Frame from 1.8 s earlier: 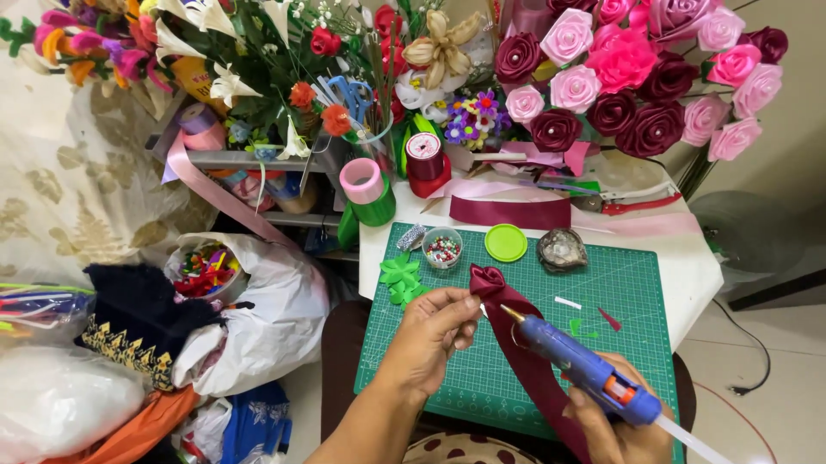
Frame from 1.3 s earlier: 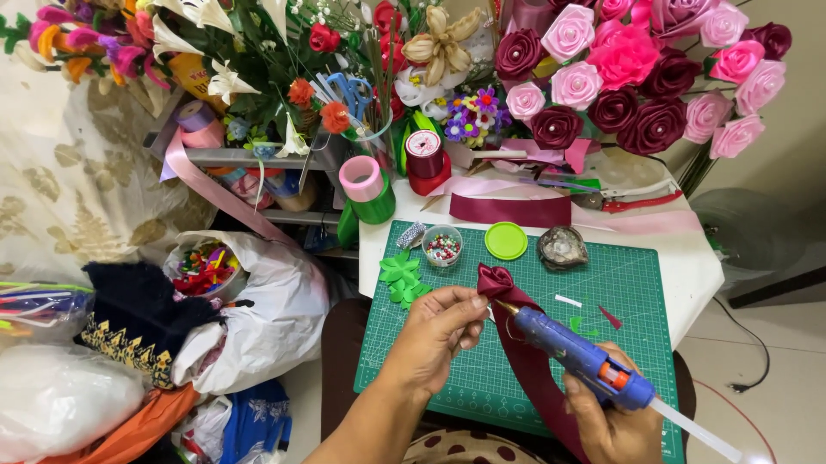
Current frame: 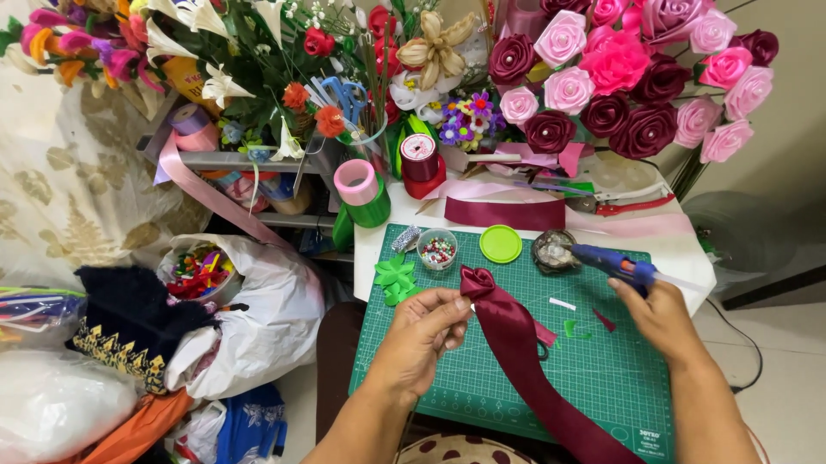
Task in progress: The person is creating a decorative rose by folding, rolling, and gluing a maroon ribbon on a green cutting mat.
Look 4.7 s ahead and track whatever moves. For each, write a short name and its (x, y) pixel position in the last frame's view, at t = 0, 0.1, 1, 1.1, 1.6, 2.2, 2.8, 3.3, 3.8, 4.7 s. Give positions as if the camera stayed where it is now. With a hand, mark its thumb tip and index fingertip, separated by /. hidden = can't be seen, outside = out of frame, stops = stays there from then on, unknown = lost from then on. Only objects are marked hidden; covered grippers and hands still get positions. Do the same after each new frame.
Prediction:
maroon ribbon rose with trailing ribbon: (480, 286) (481, 285) (507, 303) (510, 306) (521, 314) (539, 327) (538, 346) (528, 344) (532, 358) (514, 319)
left hand: (470, 303)/(467, 305) (469, 305)/(467, 306) (495, 319)/(495, 318) (495, 321)/(498, 320) (504, 320)/(508, 310) (515, 335)/(519, 316) (505, 347)/(516, 336) (509, 354)/(511, 335) (507, 357)/(512, 346) (492, 321)/(495, 314)
right hand: (614, 282)/(617, 291) (605, 276)/(611, 287) (556, 343)/(554, 295) (531, 348)/(524, 301) (519, 333)/(508, 329) (542, 351)/(527, 334) (549, 338)/(533, 354) (536, 338)/(518, 354) (531, 355)/(517, 363) (539, 340)/(542, 286)

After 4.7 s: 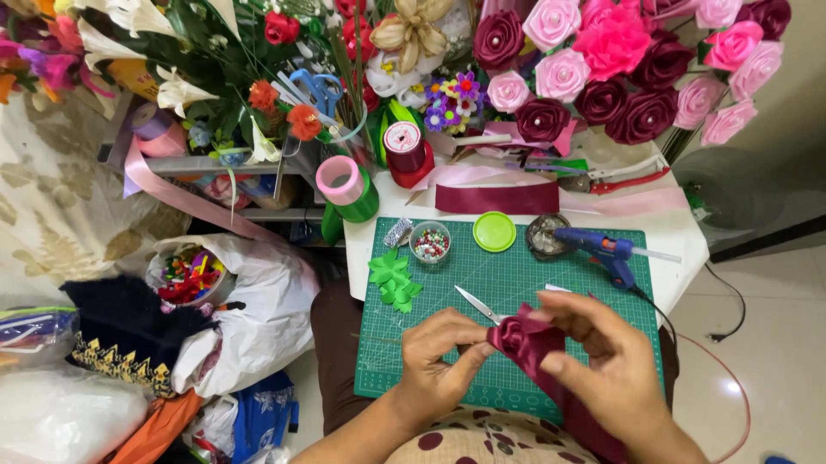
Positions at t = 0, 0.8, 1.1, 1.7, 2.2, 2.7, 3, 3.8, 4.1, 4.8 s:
maroon ribbon rose with trailing ribbon: (518, 339) (516, 324) (523, 318) (522, 311) (527, 309) (531, 314) (529, 311) (533, 328) (528, 324) (488, 267)
left hand: (495, 345)/(499, 337) (501, 337)/(503, 328) (507, 327)/(504, 319) (503, 319)/(504, 312) (514, 323)/(508, 309) (513, 318)/(510, 305) (508, 316)/(502, 292) (514, 329)/(514, 318) (512, 331)/(511, 314) (476, 287)/(477, 279)
right hand: (544, 360)/(544, 297) (518, 339)/(520, 318) (510, 342)/(508, 318) (510, 350)/(546, 266) (545, 313)/(516, 271) (528, 314)/(507, 310) (527, 317)/(502, 299) (534, 334)/(517, 312) (531, 341)/(513, 319) (577, 345)/(564, 320)

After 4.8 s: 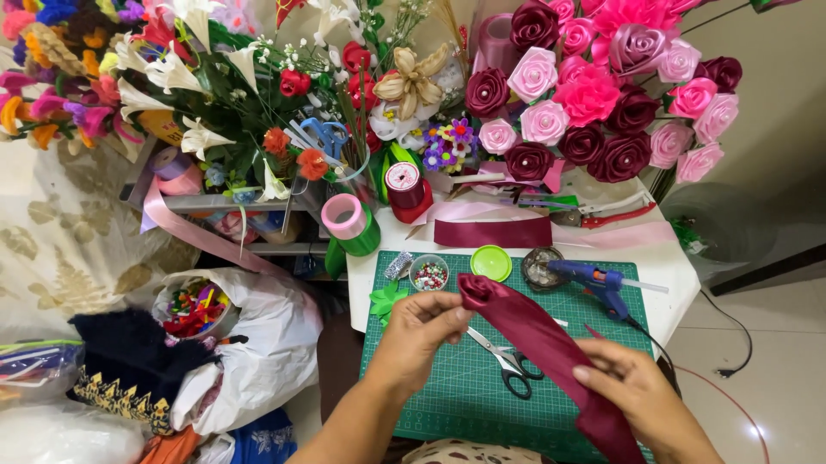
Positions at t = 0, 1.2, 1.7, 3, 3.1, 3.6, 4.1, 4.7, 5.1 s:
maroon ribbon rose with trailing ribbon: (481, 294) (470, 283) (477, 283) (444, 271) (446, 272) (461, 277) (503, 300) (508, 299) (518, 311)
blue hot glue gun: (594, 278) (599, 321) (566, 342) (604, 285) (594, 284) (580, 283) stops
left hand: (469, 312)/(470, 305) (461, 301)/(456, 305) (471, 305)/(465, 308) (442, 292)/(434, 297) (443, 293)/(437, 297) (457, 299)/(452, 301) (491, 318)/(491, 312) (487, 307)/(488, 296) (495, 318)/(492, 308)
right hand: (570, 371)/(557, 346) (586, 346)/(588, 312) (552, 361)/(550, 349) (597, 300)/(600, 303) (585, 299)/(590, 299) (574, 310)/(593, 283) (521, 338)/(525, 271) (501, 323)/(493, 315) (530, 327)/(499, 312)

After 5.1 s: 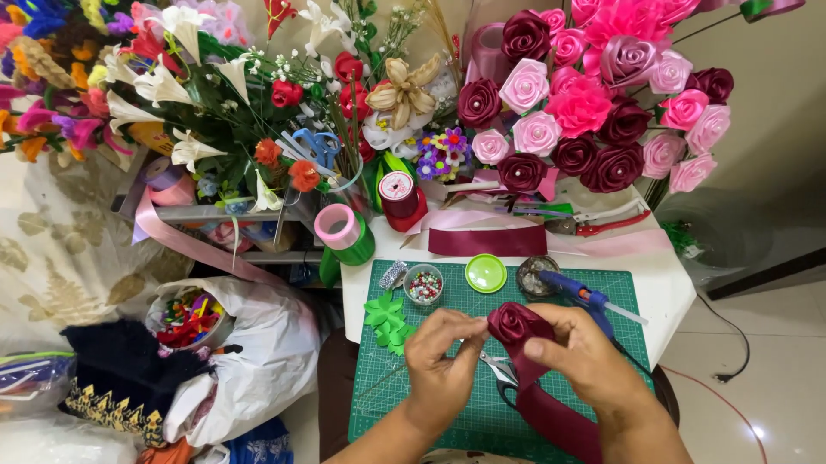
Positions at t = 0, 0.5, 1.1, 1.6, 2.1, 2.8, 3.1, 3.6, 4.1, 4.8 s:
maroon ribbon rose with trailing ribbon: (512, 325) (517, 332) (516, 332) (499, 309) (509, 317) (518, 320) (519, 321) (521, 326) (521, 329) (454, 303)
left hand: (489, 332)/(487, 322) (492, 339)/(495, 323) (488, 342)/(495, 320) (476, 327)/(482, 315) (486, 327)/(489, 310) (483, 324)/(493, 310) (486, 326)/(494, 315) (497, 336)/(483, 283) (496, 336)/(482, 278) (437, 316)/(422, 263)
right hand: (524, 342)/(494, 325) (512, 329)/(498, 340) (512, 330)/(501, 342) (502, 330)/(528, 282) (509, 318)/(495, 318) (518, 342)/(504, 328) (529, 322)/(510, 329) (529, 326)/(504, 314) (529, 329)/(505, 314) (552, 367)/(548, 349)

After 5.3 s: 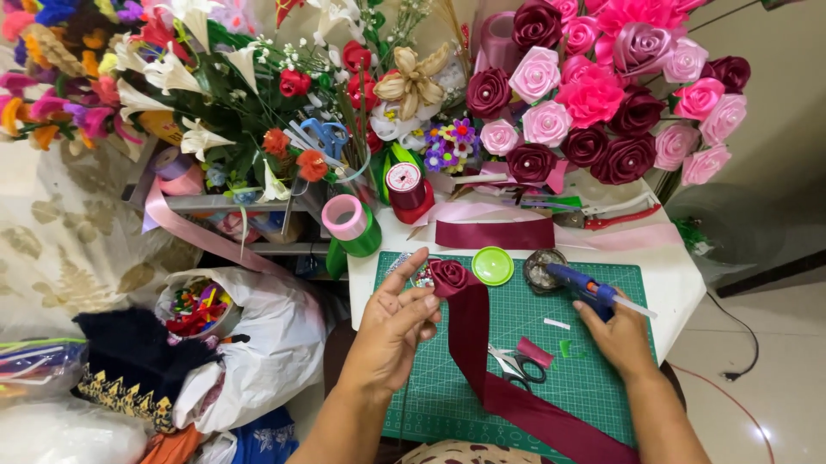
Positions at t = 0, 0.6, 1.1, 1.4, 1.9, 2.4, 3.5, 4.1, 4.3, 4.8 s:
maroon ribbon rose with trailing ribbon: (452, 278) (470, 273) (476, 275) (478, 276) (479, 277) (455, 271) (500, 297) (514, 301) (519, 310) (521, 314)
blue hot glue gun: (586, 287) (576, 338) (554, 329) (556, 328) (559, 330) (600, 290) (585, 288) stops
left hand: (438, 301)/(426, 251) (454, 290)/(448, 255) (461, 293)/(453, 257) (462, 296)/(455, 258) (464, 296)/(457, 259) (442, 290)/(432, 251) (484, 315)/(468, 262) (486, 309)/(444, 258) (488, 318)/(446, 282) (497, 328)/(484, 269)
right hand: (578, 304)/(587, 298) (569, 364)/(575, 333) (552, 353)/(551, 334) (552, 353)/(553, 328) (555, 353)/(554, 329) (598, 308)/(599, 322) (504, 324)/(493, 294) (511, 326)/(500, 308) (530, 323)/(502, 314) (524, 312)/(512, 323)

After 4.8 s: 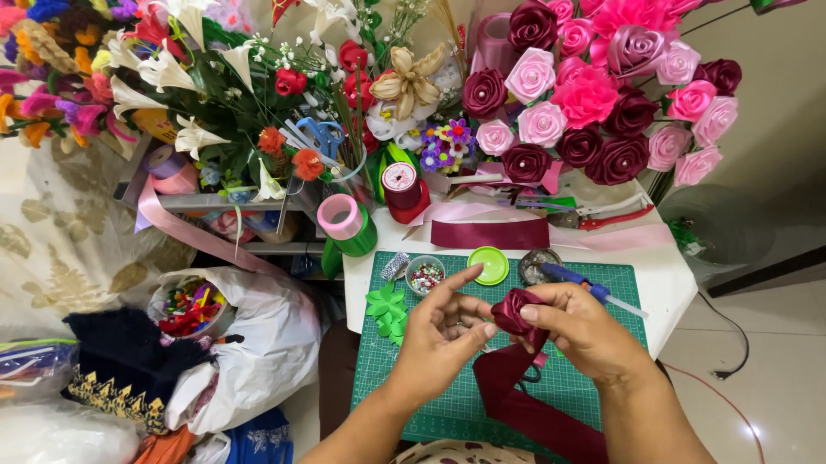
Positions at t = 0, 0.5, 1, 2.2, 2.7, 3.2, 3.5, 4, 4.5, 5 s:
maroon ribbon rose with trailing ribbon: (516, 313) (510, 307) (501, 290) (542, 301) (556, 237) (517, 253) (494, 287) (464, 310) (468, 317) (469, 315)
left hand: (493, 327)/(480, 268) (493, 321)/(495, 311) (491, 311)/(491, 300) (525, 305)/(525, 294) (536, 245)/(539, 233) (511, 256)/(510, 242) (456, 284)/(480, 253) (460, 315)/(460, 272) (466, 317)/(469, 297) (465, 320)/(467, 289)
right hand: (519, 310)/(508, 322) (516, 302)/(506, 303) (526, 285)/(521, 264) (570, 308)/(551, 285) (571, 233)/(560, 230) (523, 250)/(522, 241) (503, 290)/(498, 277) (467, 322)/(465, 299) stops

